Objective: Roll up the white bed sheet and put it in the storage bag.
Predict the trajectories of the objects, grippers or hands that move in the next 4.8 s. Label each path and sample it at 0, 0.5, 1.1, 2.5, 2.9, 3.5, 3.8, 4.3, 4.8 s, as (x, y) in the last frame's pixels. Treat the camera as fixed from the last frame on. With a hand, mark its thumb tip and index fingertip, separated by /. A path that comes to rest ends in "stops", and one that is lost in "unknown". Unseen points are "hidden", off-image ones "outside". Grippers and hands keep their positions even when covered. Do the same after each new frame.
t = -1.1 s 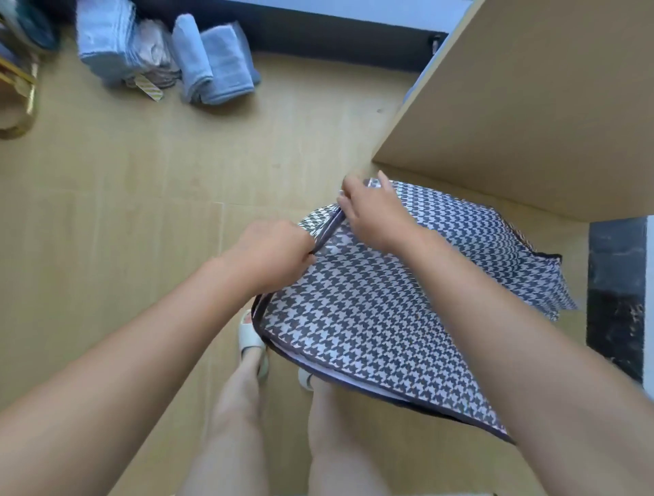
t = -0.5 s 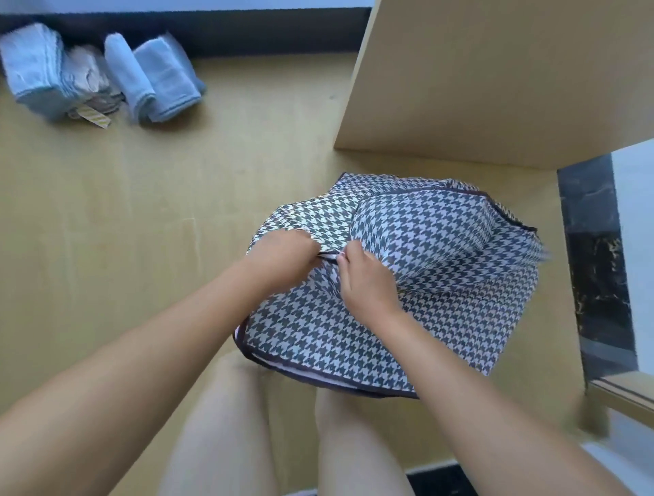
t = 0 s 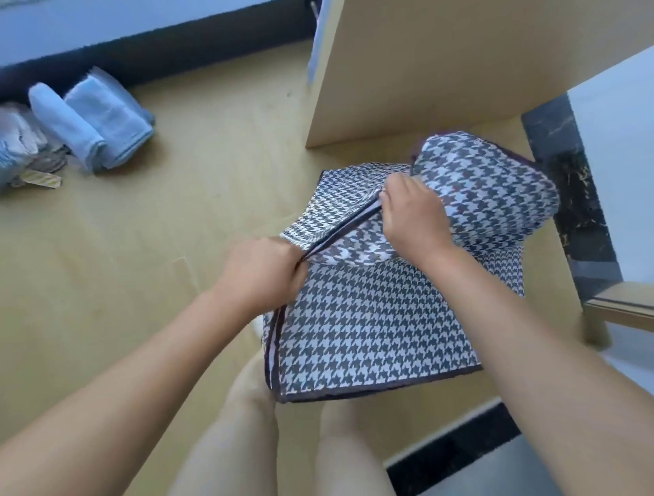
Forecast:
houndstooth storage bag: (393, 281) (392, 267) (421, 268) (452, 229) (449, 221) (450, 239) (462, 249) (428, 244) (451, 238)
left hand: (306, 256)/(287, 265) (363, 196)/(345, 203) (410, 253)/(398, 245) (465, 104)/(446, 111) (447, 80)/(439, 85) (507, 133)/(492, 132) (526, 166)/(513, 166) (460, 312)/(465, 281) (400, 340)/(422, 298)
right hand: (387, 192)/(389, 199) (419, 162)/(418, 171) (442, 248)/(442, 236) (492, 105)/(489, 116) (533, 166)/(535, 171) (600, 223)/(591, 227) (580, 236)/(584, 235) (449, 335)/(444, 360) (520, 329)/(489, 325)

